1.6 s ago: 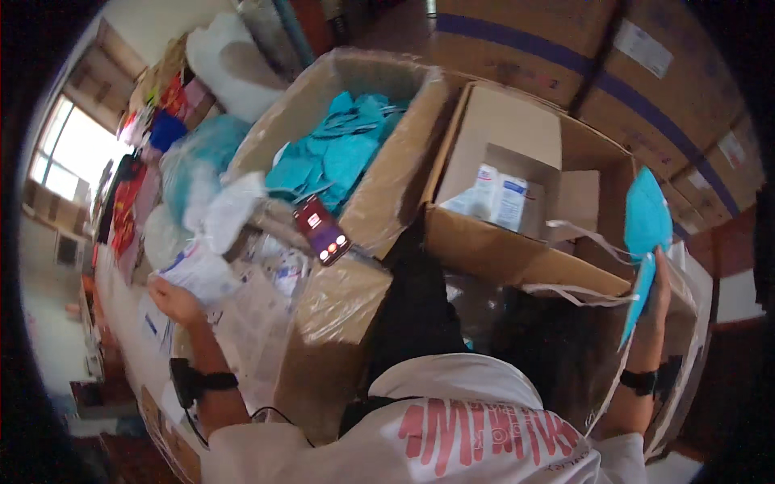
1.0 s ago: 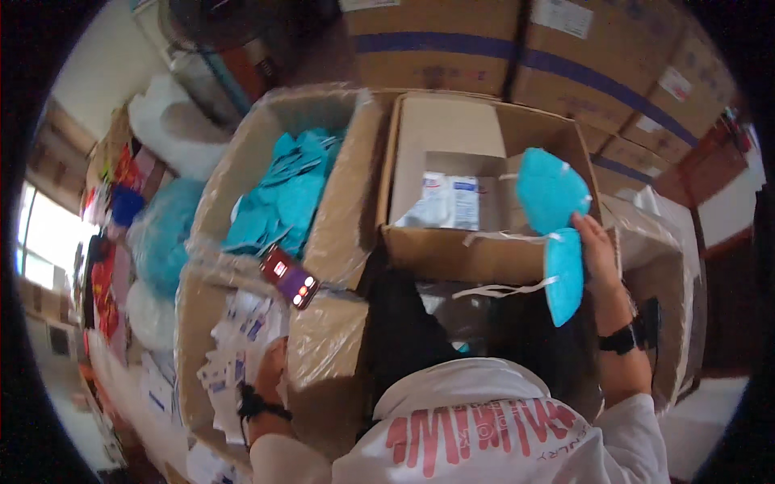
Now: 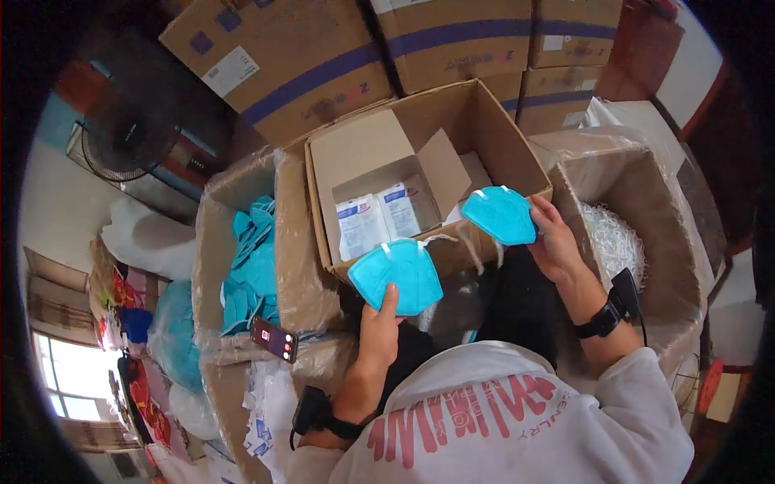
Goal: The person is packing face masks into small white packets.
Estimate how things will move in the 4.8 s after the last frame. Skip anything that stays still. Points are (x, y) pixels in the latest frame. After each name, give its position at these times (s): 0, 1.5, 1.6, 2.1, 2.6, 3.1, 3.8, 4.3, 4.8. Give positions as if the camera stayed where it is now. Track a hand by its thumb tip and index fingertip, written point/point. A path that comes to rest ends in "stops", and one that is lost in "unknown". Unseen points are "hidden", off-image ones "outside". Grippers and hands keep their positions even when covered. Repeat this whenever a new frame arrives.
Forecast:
teal face mask: (396, 277) (411, 328) (413, 328) (410, 339) (339, 338) (385, 396) hidden hidden (348, 331)
teal face mask: (499, 214) (423, 327) (424, 328) (413, 340) (344, 339) (390, 398) hidden hidden (360, 332)
bunch of white elastic straps: (466, 246) hidden hidden hidden (398, 301) (407, 345) (379, 384) (379, 390) (406, 325)
left hand: (388, 284)/(397, 276) (396, 307)/(399, 303) (397, 310)/(401, 303) (404, 271)/(405, 270) (345, 284)/(345, 290) (418, 351)/(418, 341) (440, 400)/(436, 406) (430, 399)/(427, 407) (301, 236)/(335, 259)
right hand: (536, 205)/(529, 198) (422, 302)/(419, 291) (423, 307)/(431, 302) (411, 315)/(422, 311) (454, 292)/(457, 308) (425, 363)/(432, 357) (512, 383)/(514, 379) (580, 301)/(589, 312) (425, 236)/(412, 269)

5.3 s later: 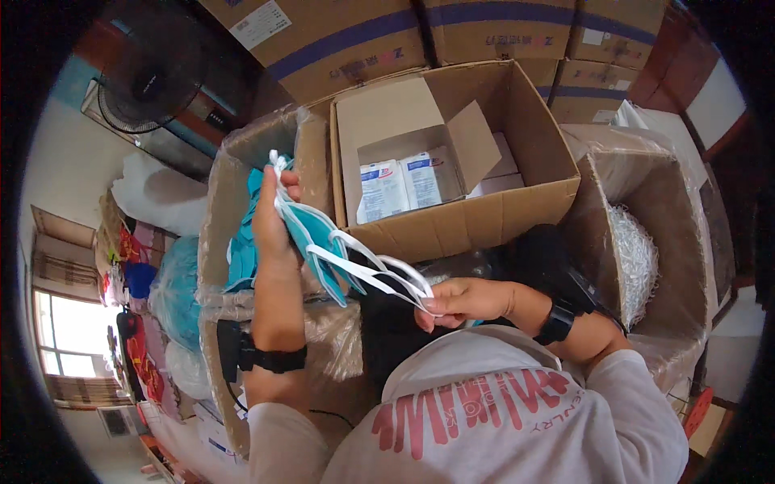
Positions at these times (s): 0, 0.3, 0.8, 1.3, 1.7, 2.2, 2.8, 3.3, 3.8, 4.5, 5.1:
teal face mask: (312, 248) (307, 286) (394, 350) (382, 384) (385, 378) (389, 371) (393, 362) (381, 385) (391, 356) (391, 350) (398, 353)
teal face mask: (329, 244) (313, 282) (406, 353) (387, 385) (392, 378) (398, 370) (406, 358) (395, 383) (406, 352) (406, 350) (412, 354)
bunch of white elastic straps: (378, 270) (388, 290) (387, 285) (423, 334) (456, 359) (463, 359) (409, 301) (417, 339) (396, 292) stops
left hand: (265, 168)/(289, 178) (310, 220)/(309, 218) (393, 285)/(411, 285) (430, 352)/(420, 348) (451, 381)/(455, 371) (451, 382)/(454, 380) (413, 307)/(415, 318) (419, 356)/(418, 354) (393, 296)/(399, 306) (387, 285)/(396, 301) (383, 283)/(395, 296)
right hand: (426, 304)/(430, 331) (442, 295)/(452, 308) (422, 295)/(426, 289) (443, 355)/(447, 350) (502, 372)/(503, 374) (540, 372)/(546, 374) (444, 281)/(443, 302) (472, 347)/(491, 351) (452, 287)/(459, 290) (440, 250)/(441, 284) (427, 298)/(411, 300)

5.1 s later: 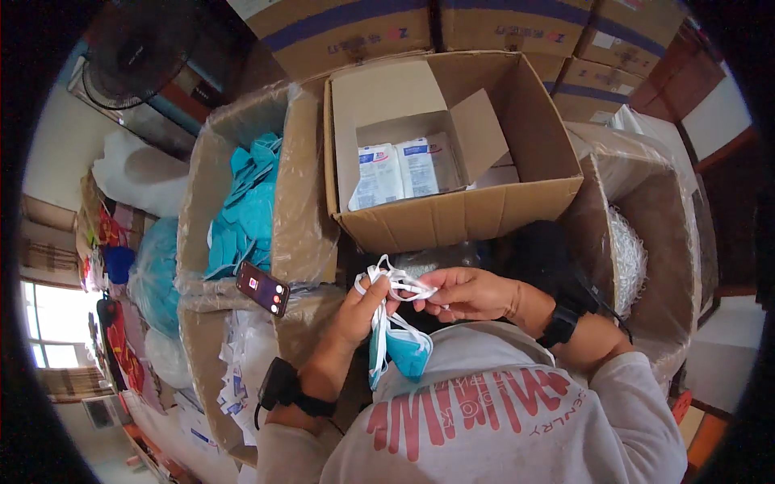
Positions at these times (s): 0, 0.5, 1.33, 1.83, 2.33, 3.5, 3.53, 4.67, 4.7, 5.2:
teal face mask: (397, 352) (389, 349) (378, 361) (371, 391) (360, 336) (388, 233) (388, 231) (378, 220) (373, 206) (363, 231)
teal face mask: (412, 353) (405, 348) (389, 360) (376, 392) (367, 338) (394, 231) (393, 229) hidden hidden (373, 231)
bunch of white elastic straps: (397, 282) (400, 281) (403, 307) (401, 336) (403, 311) hidden hidden (399, 232) (391, 229) (402, 231)
left hand: (382, 277)/(394, 291) (385, 278)/(393, 290) (417, 320)/(414, 316) (410, 354)/(407, 352) (405, 281)/(397, 280) (369, 162)/(375, 174) (371, 156)/(378, 169) (330, 158)/(354, 181) (334, 158)/(358, 181) (301, 163)/(325, 185)
right hand: (431, 296)/(413, 296) (435, 295)/(405, 286) (425, 316)/(431, 319) (555, 318)/(557, 325) (469, 265)/(464, 267) (375, 309)/(392, 301) (379, 309)/(396, 300) (407, 229)/(397, 221) (398, 226)/(387, 219) (401, 245)/(400, 240)

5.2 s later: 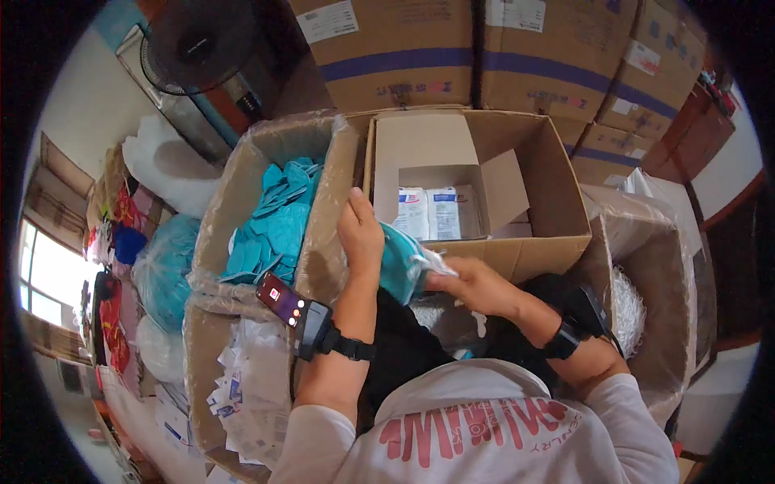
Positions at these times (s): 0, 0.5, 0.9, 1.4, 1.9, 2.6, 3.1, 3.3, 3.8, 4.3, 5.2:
teal face mask: (397, 261) (411, 254) (421, 249) (277, 232) stops
teal face mask: (408, 261) (426, 253) (438, 247) (287, 226) stops
bunch of white elastic straps: (436, 264) (438, 265) (633, 246) hidden hidden hidden hidden hidden hidden hidden hidden
white mask packet with blue label: (444, 213) (444, 213) (444, 213) (444, 213) (444, 213) (447, 215) (450, 210) (466, 194) (389, 205) (376, 219) (463, 265)
white mask packet with blue label: hidden hidden hidden hidden hidden hidden hidden (440, 214) (440, 214) (446, 218) (470, 263)
left hand: (353, 190)/(369, 215) (425, 179)/(428, 191) (365, 191)/(392, 206) (234, 182)/(230, 189) (444, 255)/(440, 239) (441, 257)/(436, 240) (442, 258)/(437, 242) (445, 253)/(437, 239) (377, 206)/(379, 204) (359, 226)/(364, 222) (449, 248)/(450, 229)
right hand: (435, 275)/(432, 272) (431, 284)/(436, 290) (639, 239)/(628, 228) (627, 312)/(628, 310) (466, 223)/(469, 220) (459, 223)/(467, 227) (464, 208)/(470, 213) (483, 193)/(486, 200) (467, 204)/(466, 214) (456, 216)/(465, 221) (536, 248)/(512, 253)

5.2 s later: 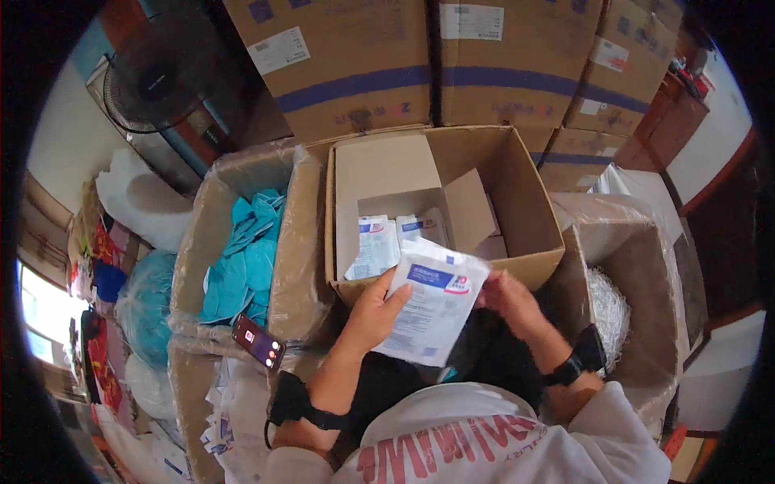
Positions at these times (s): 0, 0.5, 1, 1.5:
white mask packet with blue label: (425, 305) (407, 352) (394, 399) (353, 360)
white mask packet with blue label: (434, 301) (415, 349) (402, 396) (360, 358)
left hand: (410, 288)/(410, 267) (411, 342)/(409, 334) (393, 350)/(399, 353) (329, 315)/(333, 316)
right hand: (503, 277)/(478, 284) (441, 343)/(443, 335) (406, 363)/(413, 353) (417, 403)/(427, 393)

